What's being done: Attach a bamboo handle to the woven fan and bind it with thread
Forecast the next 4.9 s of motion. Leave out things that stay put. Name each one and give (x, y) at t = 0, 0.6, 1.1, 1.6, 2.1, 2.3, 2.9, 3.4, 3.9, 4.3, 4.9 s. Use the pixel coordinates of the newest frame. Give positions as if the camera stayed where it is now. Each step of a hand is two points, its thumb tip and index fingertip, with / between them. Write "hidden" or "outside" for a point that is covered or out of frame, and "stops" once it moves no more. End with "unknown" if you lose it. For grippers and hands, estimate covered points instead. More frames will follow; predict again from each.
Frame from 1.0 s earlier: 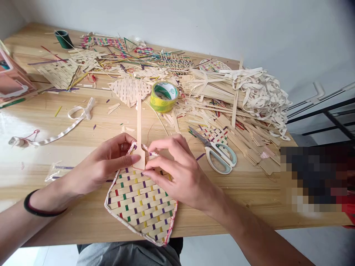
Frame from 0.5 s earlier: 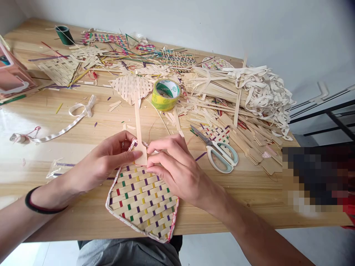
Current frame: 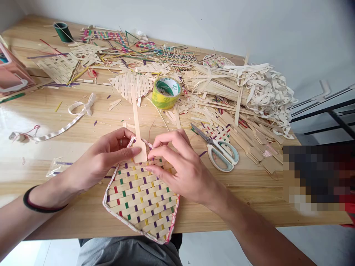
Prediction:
woven bamboo fan with colored strips: (142, 197) (143, 192) (143, 202) (140, 204) (139, 210) (141, 204) (145, 195) (150, 189) (149, 193) (149, 200) (136, 213)
flat paddle-shaped bamboo handle: (138, 133) (136, 132) (140, 133) (144, 134) (143, 136) (140, 133) (135, 128) (134, 129) (132, 130) (133, 129) (143, 141)
left hand: (145, 148)/(142, 148) (143, 147)/(138, 147) (146, 150)/(142, 151) (147, 154)/(143, 153) (147, 152)/(142, 141) (145, 150)/(137, 131) (148, 146)/(148, 146) (148, 148)/(148, 148) (148, 148)/(147, 148) (148, 149)/(148, 151) (146, 161)/(146, 167)
right hand: (146, 162)/(149, 162) (152, 155)/(150, 162) (155, 155)/(152, 164) (158, 155)/(154, 164) (154, 164)/(153, 171) (151, 166)/(150, 173) (150, 165)/(149, 168) (151, 161)/(154, 166) (153, 156)/(156, 161) (154, 154)/(156, 160) (154, 158)/(157, 161)

